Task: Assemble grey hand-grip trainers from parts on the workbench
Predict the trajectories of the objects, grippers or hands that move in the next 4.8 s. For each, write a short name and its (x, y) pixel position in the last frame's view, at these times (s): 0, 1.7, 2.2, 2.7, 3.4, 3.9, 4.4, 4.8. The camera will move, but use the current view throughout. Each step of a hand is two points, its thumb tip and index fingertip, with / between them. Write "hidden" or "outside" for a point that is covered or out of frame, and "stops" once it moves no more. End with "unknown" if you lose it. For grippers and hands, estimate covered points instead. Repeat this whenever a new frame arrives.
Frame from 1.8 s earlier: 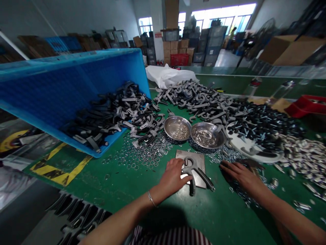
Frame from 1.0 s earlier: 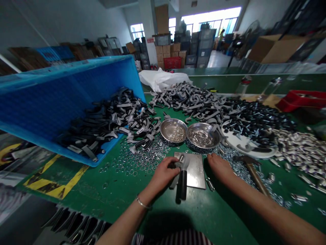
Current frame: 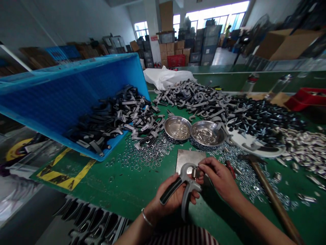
grey and black hand-grip trainer: (186, 185) (187, 170) (187, 170) (188, 168) (192, 168) stops
red-handled screwdriver: (231, 170) (231, 170) (231, 170) (231, 170) (233, 152) (204, 152) (196, 143) (207, 151)
left hand: (179, 172)/(197, 178) (167, 175)/(172, 173) (161, 163)/(166, 162) (186, 175)/(185, 162) (189, 171)/(188, 160) (188, 170)/(187, 159) (191, 172)/(189, 158) (190, 172)/(190, 159)

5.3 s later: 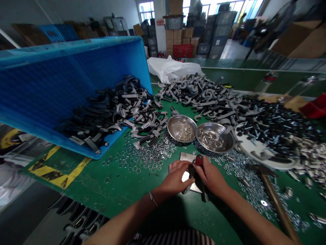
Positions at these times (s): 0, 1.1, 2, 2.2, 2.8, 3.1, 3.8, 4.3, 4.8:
red-handled screwdriver: (199, 161) (221, 178) stops
right hand: (195, 167)/(196, 167) (184, 135)/(186, 132) (202, 142)/(203, 142) (201, 145)/(202, 145) (218, 186)/(216, 187) (215, 188)/(212, 190) (208, 190)/(205, 193) (203, 188)/(203, 194) (206, 174)/(207, 177)

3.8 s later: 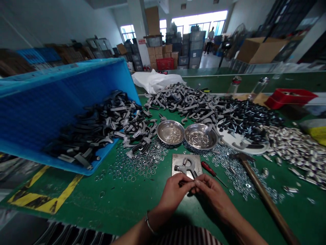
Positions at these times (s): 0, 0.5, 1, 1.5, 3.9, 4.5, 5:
wooden-handled claw hammer: (258, 186) (258, 186) (258, 186) (258, 186) (252, 167) (209, 171) (217, 166)
left hand: (196, 182)/(194, 186) (187, 182)/(187, 186) (181, 172)/(180, 173) (180, 172)/(180, 171) (174, 174)/(175, 175) (169, 173)/(169, 175) (185, 155)/(185, 158)
right hand: (196, 180)/(195, 184) (191, 178)/(193, 184) (194, 168)/(196, 170) (186, 168)/(186, 169) (249, 180)/(255, 182) (207, 184)/(208, 185) (217, 177)/(216, 181)

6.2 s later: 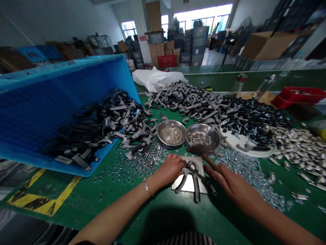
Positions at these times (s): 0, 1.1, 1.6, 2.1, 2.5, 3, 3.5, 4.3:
grey and black hand-grip trainer: (190, 175) (126, 183) (118, 183) stops
wooden-handled claw hammer: (212, 163) hidden (265, 189) stops
grey and black short-necked grip handle: hidden hidden hidden hidden hidden hidden (177, 177) (153, 190)
small shiny metal spring: (212, 189) (212, 189) (210, 187) (205, 183) (205, 186) (199, 182) (198, 175) (149, 177)
left hand: (184, 172)/(182, 169) (125, 180)/(128, 177) (187, 152)/(187, 152) (202, 178)/(201, 178) (200, 191)/(200, 189) (144, 142)/(148, 136) (178, 183)/(179, 172) (154, 179)/(157, 183)

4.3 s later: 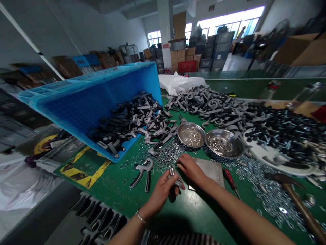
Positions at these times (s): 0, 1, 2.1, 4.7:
grey and black short-necked grip handle: (176, 184) (202, 172) (205, 171) (209, 185)
small shiny metal spring: (172, 172) (197, 163) (199, 158) (206, 173)
left hand: (178, 174)/(179, 179) (202, 163)/(203, 164) (207, 159)/(208, 166) (214, 175)/(215, 176)
right hand: (179, 165)/(178, 166) (208, 171)/(204, 171) (260, 137)/(261, 139) (212, 192)/(209, 188)

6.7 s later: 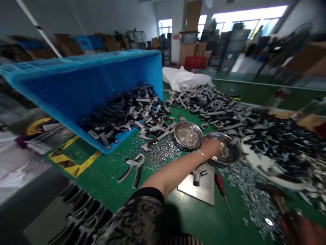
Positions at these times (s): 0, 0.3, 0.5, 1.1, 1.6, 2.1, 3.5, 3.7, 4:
wooden-handled claw hammer: hidden hidden (253, 208) (250, 204) (237, 190) (240, 189) (243, 201) (244, 204) (244, 204)
grey and black short-necked grip handle: (196, 175) (196, 175) (196, 175) (197, 176) (197, 175) (197, 175) (176, 199) (172, 205) (199, 212)
small shiny metal spring: (204, 174) (204, 174) (204, 174) (205, 174) (205, 174) (206, 180) hidden hidden (208, 190)
grey and black hooked grip handle: hidden hidden hidden hidden hidden hidden hidden (179, 177) (187, 199)
left hand: (220, 147)/(220, 152) (199, 171)/(201, 171) (182, 189)/(183, 191) (200, 168)/(198, 170) (201, 188)/(200, 159) (185, 167)/(185, 150) unknown

